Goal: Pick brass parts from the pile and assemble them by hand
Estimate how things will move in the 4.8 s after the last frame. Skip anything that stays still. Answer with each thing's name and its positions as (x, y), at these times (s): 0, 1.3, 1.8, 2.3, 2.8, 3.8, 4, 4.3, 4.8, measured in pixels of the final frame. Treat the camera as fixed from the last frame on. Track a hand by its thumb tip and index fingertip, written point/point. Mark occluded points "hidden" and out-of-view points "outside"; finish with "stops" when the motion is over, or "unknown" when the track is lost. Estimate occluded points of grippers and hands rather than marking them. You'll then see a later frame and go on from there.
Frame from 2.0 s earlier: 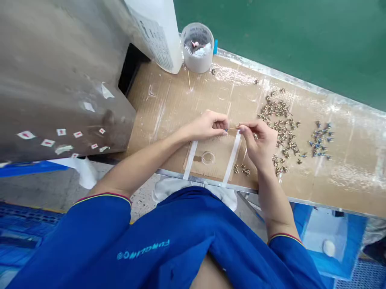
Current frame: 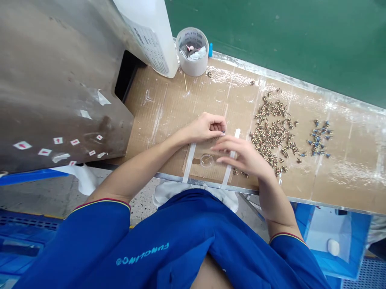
small brass part: hidden (243, 121) (230, 125) (228, 126) stops
right hand: (216, 158)/(211, 153) (242, 121)/(242, 121) (229, 124)/(230, 125) (224, 127)/(227, 130) (221, 132)/(227, 136) (223, 130)/(227, 133) (222, 130)/(226, 134) (225, 127)/(227, 131) (225, 128)/(227, 132)

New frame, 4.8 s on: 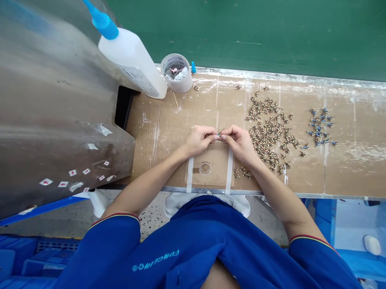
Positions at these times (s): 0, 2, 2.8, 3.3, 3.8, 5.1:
small blue insert: hidden hidden hidden (76, 266) (198, 123) (214, 131)
right hand: (216, 135)/(221, 138) (308, 102)/(304, 105) (256, 111)/(254, 114) (252, 114)/(252, 116) (252, 116)/(250, 117) (207, 168)/(209, 168)

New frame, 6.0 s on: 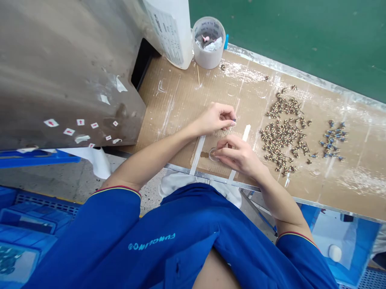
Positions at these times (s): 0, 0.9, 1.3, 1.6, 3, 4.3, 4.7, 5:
wooden toothpick: (213, 153) (224, 148) (248, 123) (243, 123) (239, 126) (243, 126) (216, 155) (216, 156)
small blue insert: (235, 120) (234, 122) (234, 124) (234, 125) (234, 128) (234, 128) (234, 126) (234, 124)
right hand: (219, 154)/(215, 158) (226, 148)/(226, 151) (257, 121)/(257, 124) (250, 121)/(249, 123) (246, 125)/(245, 129) (251, 124)/(252, 129) (220, 156)/(219, 160) (221, 153)/(212, 153)

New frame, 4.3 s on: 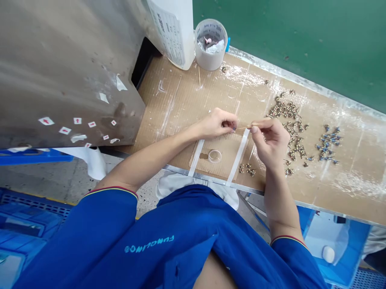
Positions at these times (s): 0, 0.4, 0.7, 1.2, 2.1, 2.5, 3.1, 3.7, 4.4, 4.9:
wooden toothpick: (244, 128) (216, 157) (216, 157) hidden hidden hidden hidden hidden hidden hidden
small brass part: hidden hidden hidden (260, 134) (242, 122) (238, 124) (236, 127) (236, 127) (238, 125) (240, 121)
right hand: (252, 126)/(252, 131) (220, 157)/(219, 162) (222, 154)/(213, 154) (261, 134)/(260, 136) (240, 122)/(241, 124) (237, 126)/(238, 126) (235, 128)/(237, 131) (231, 129)/(235, 133) (235, 128)/(237, 130) (239, 122)/(240, 125)

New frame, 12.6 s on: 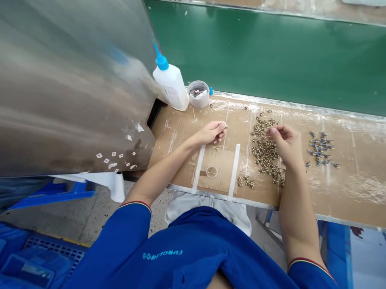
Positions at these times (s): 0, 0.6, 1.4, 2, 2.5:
wooden toothpick: hidden (215, 168) (212, 171) (212, 172) (224, 160)
small blue insert: (227, 128) (229, 142) (230, 142) (231, 143) (231, 146)
left hand: (232, 124)/(223, 132) (230, 145)/(232, 144) (231, 146)/(232, 144) (229, 146)/(232, 145) (229, 148)/(233, 147)
right hand: (268, 128)/(267, 132) (217, 166)/(217, 167) (215, 165)/(210, 172) (214, 168)/(212, 175) (227, 154)/(225, 157)

